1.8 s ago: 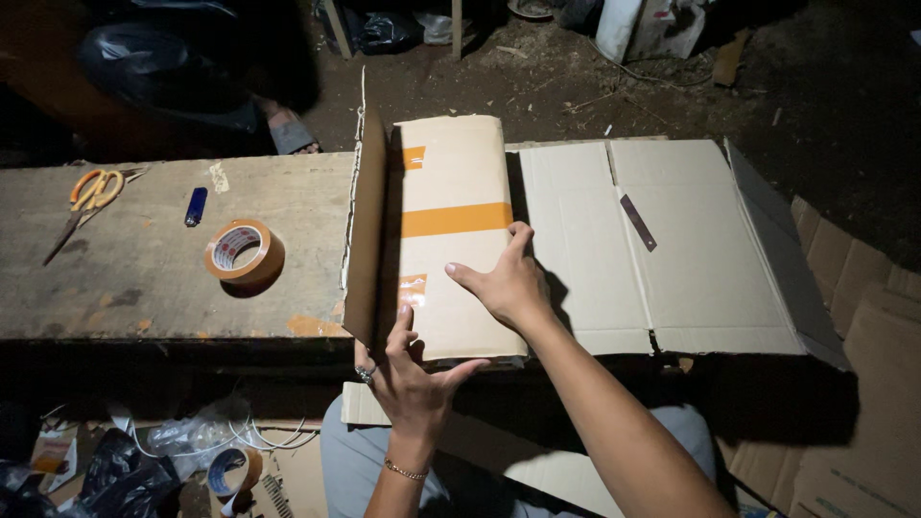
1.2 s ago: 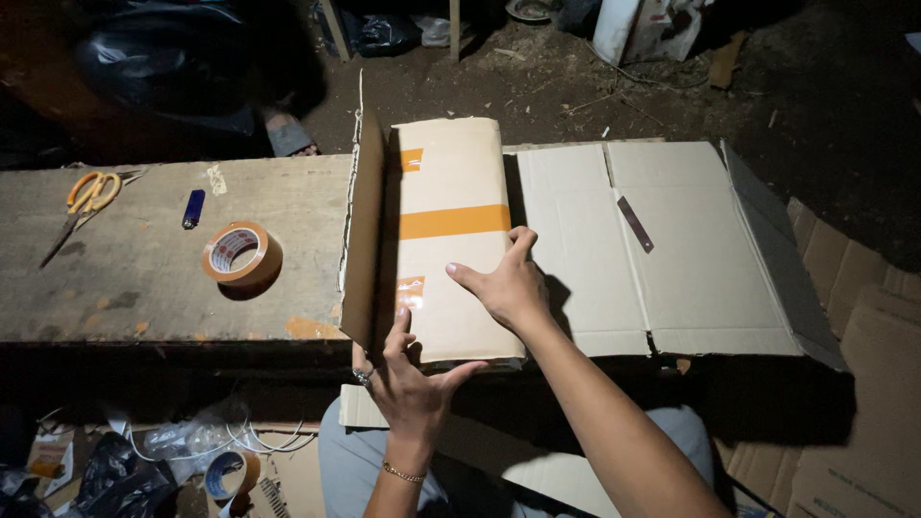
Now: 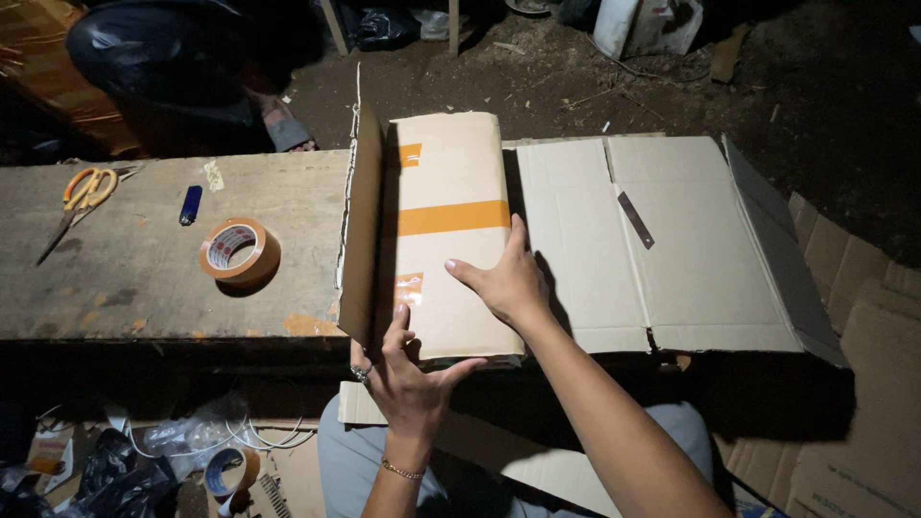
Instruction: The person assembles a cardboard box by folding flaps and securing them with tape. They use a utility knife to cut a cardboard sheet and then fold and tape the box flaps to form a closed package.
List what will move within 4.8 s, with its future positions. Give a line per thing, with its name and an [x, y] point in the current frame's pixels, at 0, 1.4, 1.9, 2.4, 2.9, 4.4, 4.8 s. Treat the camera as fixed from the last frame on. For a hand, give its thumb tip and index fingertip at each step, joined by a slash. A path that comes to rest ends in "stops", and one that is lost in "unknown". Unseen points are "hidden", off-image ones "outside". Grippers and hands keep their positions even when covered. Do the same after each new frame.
utility knife blade: [635, 219] [635, 219] [635, 219] [635, 219] [635, 219] [564, 335] [468, 341]
left hand: [484, 366]/[403, 319] [484, 363]/[403, 317] [484, 360]/[402, 319] [482, 363]/[400, 318] [472, 362]/[400, 329] [405, 292]/[368, 258] [432, 330]/[444, 312]
right hand: [448, 268]/[525, 216] [449, 269]/[521, 217] [448, 267]/[520, 215] [448, 267]/[520, 215] [470, 255]/[515, 222] [601, 351]/[588, 334] [513, 359]/[505, 331]

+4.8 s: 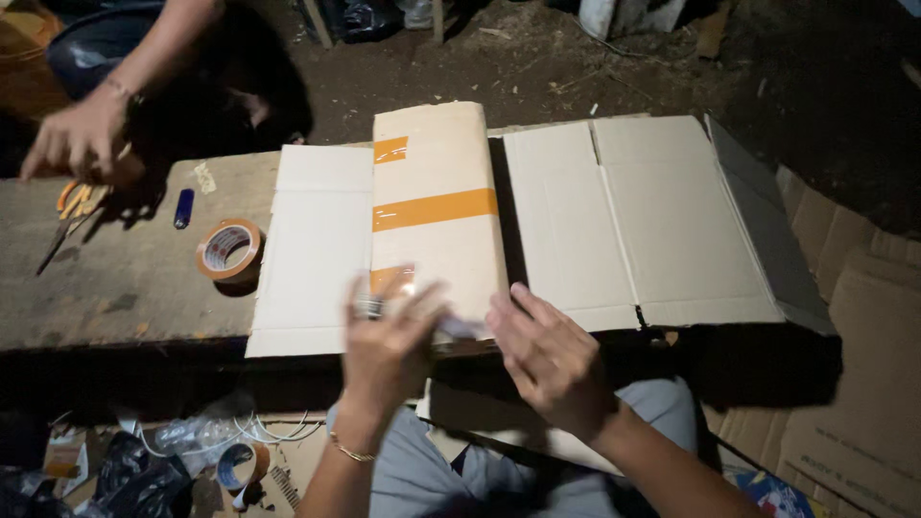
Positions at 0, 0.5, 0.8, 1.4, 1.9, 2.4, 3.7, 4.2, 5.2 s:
cardboard-wrapped package with orange tape: [436, 222] [436, 222] [439, 228] [464, 220] [533, 207] [537, 208] [535, 207] [554, 215] [594, 214]
large creased cardboard sheet: [543, 230] [543, 230] [543, 230] [558, 233] [516, 238] [519, 237] hidden hidden hidden
utility knife blade: [460, 328] [362, 313] [316, 306] stops
left hand: [426, 319]/[437, 301] [350, 268]/[327, 241] [390, 262]/[384, 223] [414, 266]/[404, 218] [474, 249]/[464, 201] [477, 234]/[468, 190] [471, 197]/[459, 160] [488, 213]/[476, 170] [513, 246]/[490, 210]
right hand: [504, 343]/[494, 316] [583, 318]/[587, 306] [611, 266]/[627, 233] [635, 267]/[655, 228] [635, 264]/[652, 227] [754, 338]/[755, 335] unknown

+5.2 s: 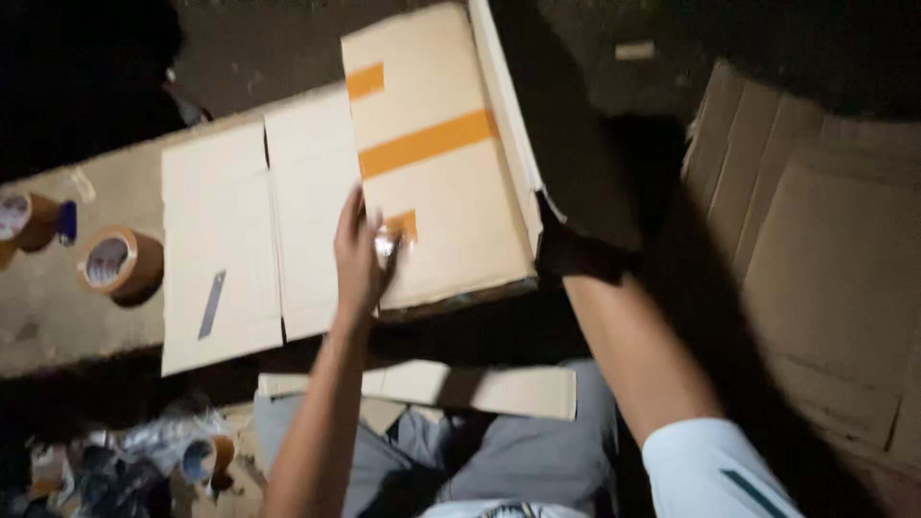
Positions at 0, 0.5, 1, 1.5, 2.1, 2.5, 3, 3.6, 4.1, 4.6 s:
cardboard-wrapped package with orange tape: [436, 161] [435, 161] [431, 152] [432, 154] [435, 156] [438, 154] [450, 173] [453, 170] [431, 160] [431, 158]
large creased cardboard sheet: hidden hidden hidden hidden [411, 198] [414, 199] [419, 218] [422, 212] [413, 201] [416, 193]
left hand: [386, 207]/[361, 170] [509, 271]/[516, 224] [511, 274]/[515, 221] [346, 179]/[355, 148] [329, 185]/[356, 160] [395, 187]/[358, 145] [373, 96]/[352, 59] [362, 120]/[358, 100] [388, 212]/[365, 161] [384, 212]/[361, 159]

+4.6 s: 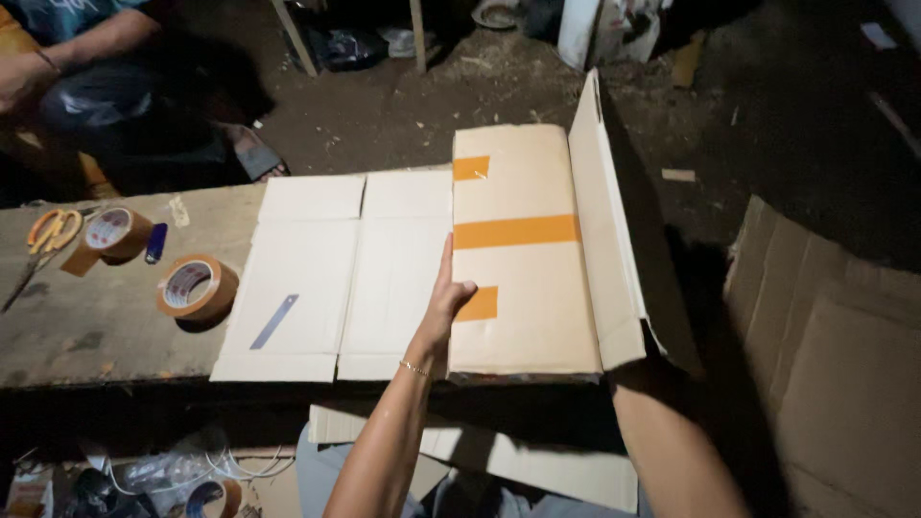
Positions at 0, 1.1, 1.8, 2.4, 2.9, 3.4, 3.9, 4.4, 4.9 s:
large creased cardboard sheet: [482, 270] [479, 270] [450, 270] stops
left hand: [470, 288]/[451, 236] [475, 294]/[453, 246] [517, 291]/[538, 262] [634, 376]/[576, 284] [632, 352]/[596, 285] [616, 334]/[598, 281] [606, 339]/[590, 286] [603, 340]/[581, 303] [610, 342]/[589, 290]
right hand: [621, 234]/[603, 220] [636, 293]/[620, 270] [588, 382]/[622, 343] [595, 401]/[632, 377] [517, 410]/[523, 368] [460, 263]/[506, 201] [469, 265]/[507, 208] [483, 266]/[501, 213] [481, 263]/[498, 212]

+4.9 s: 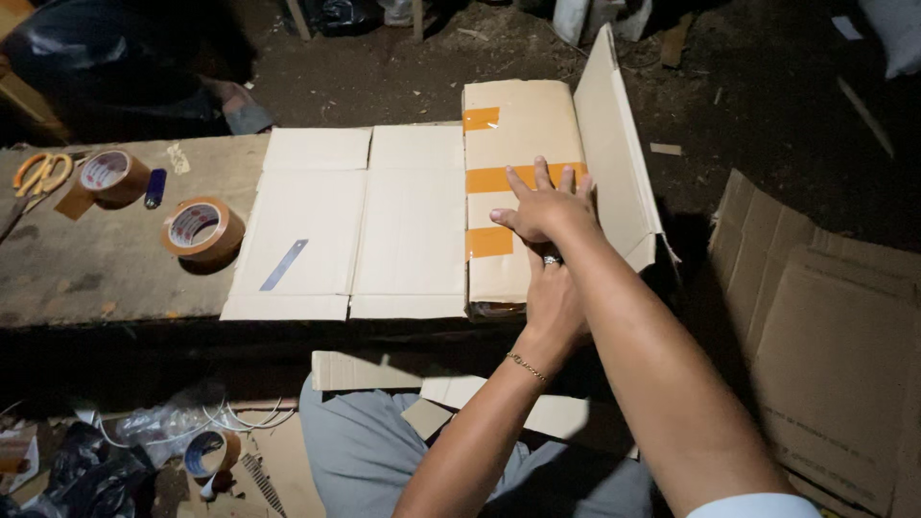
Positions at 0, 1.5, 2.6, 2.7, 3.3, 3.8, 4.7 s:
utility knife blade: [283, 265] [283, 265] [296, 263] [296, 263] [397, 220] [443, 194] [427, 187]
left hand: [613, 282]/[594, 235] [627, 278]/[615, 251] [297, 266]/[299, 267] [299, 263]/[300, 264] [404, 226]/[400, 228] [456, 196]/[452, 202] [478, 192]/[474, 191]
right hand: [491, 210]/[506, 164] [483, 220]/[521, 165] [474, 219]/[513, 164] [474, 219]/[512, 166] [479, 207]/[519, 167] [482, 200]/[520, 168] [473, 207]/[517, 166]

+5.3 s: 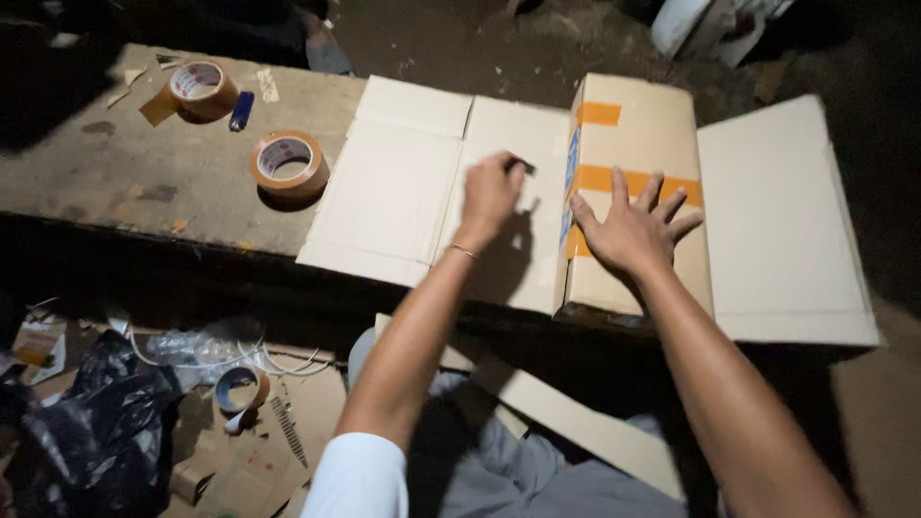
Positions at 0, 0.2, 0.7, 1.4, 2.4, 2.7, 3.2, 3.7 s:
large creased cardboard sheet: [551, 210] [551, 210] [551, 210] [551, 210] [599, 233] [555, 225] stops
utility knife blade: [517, 164] [404, 146] [384, 170] [356, 203] stops
left hand: [516, 166]/[517, 161] [418, 177]/[425, 156] [356, 214]/[348, 163] [518, 256]/[502, 211] [522, 252]/[504, 208] [518, 252]/[501, 210] [538, 248]/[542, 222] [546, 253]/[543, 213]
right hand: [574, 201]/[621, 167] [571, 201]/[620, 168] [569, 203]/[617, 170] [714, 366]/[670, 346] outside [903, 399]/[912, 395] [710, 280]/[711, 255] [693, 263]/[697, 224]

